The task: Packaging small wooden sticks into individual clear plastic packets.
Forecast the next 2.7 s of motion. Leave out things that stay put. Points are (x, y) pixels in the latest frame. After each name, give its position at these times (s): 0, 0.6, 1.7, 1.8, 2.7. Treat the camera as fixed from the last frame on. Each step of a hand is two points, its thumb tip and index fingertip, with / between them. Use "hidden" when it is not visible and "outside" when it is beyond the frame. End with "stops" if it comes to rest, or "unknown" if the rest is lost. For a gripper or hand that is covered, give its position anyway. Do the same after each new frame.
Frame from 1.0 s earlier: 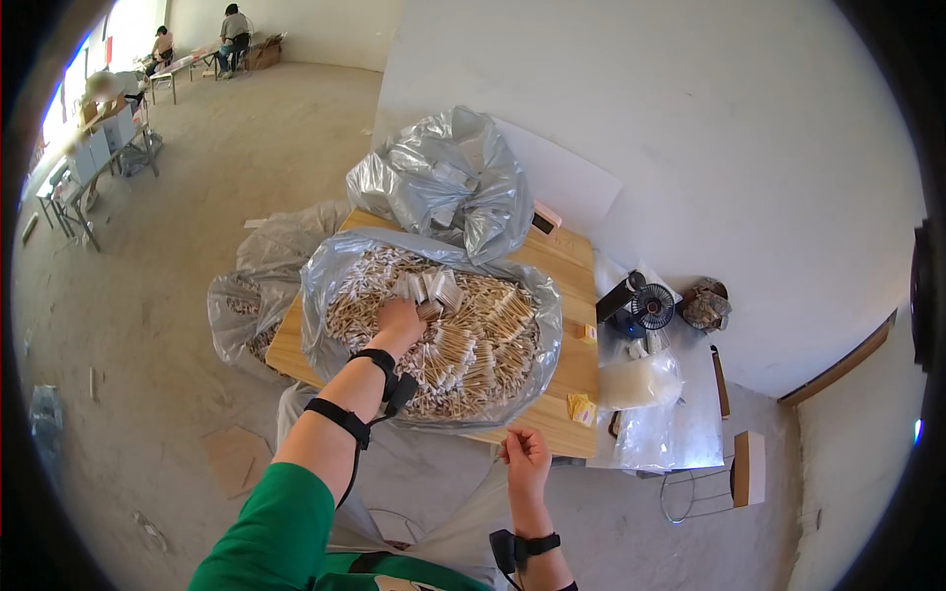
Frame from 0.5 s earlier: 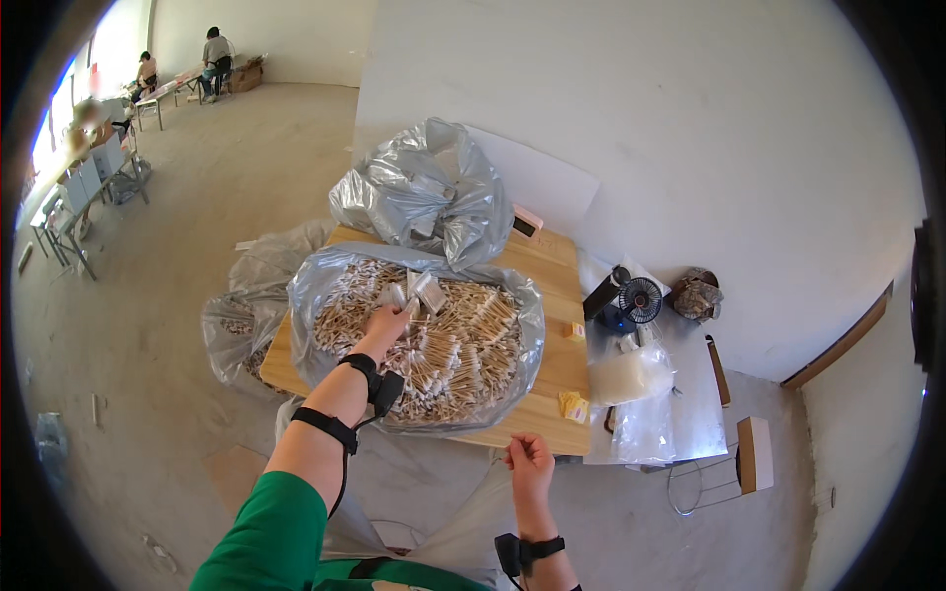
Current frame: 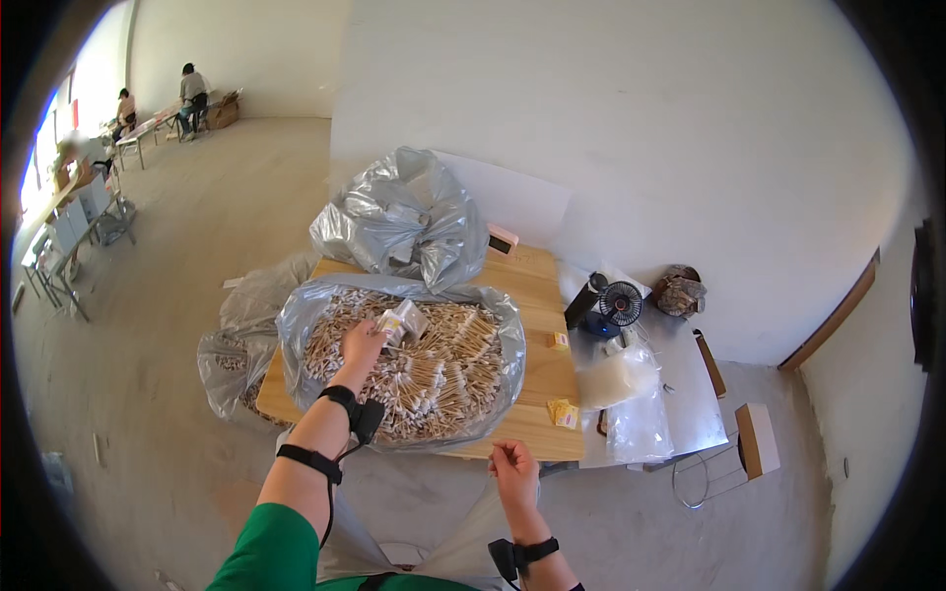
small clear packet with yellow label: (389, 328) (418, 366) (427, 427) (433, 426) (446, 433)
left hand: (389, 337)/(378, 333) (407, 374)/(407, 381) (423, 421)/(420, 429) (427, 427)/(422, 434) (435, 439)/(427, 440)
right hand: (496, 448)/(494, 445) (433, 389)/(441, 381) (434, 436)/(437, 419) (437, 438)/(439, 421) (453, 439)/(460, 422)

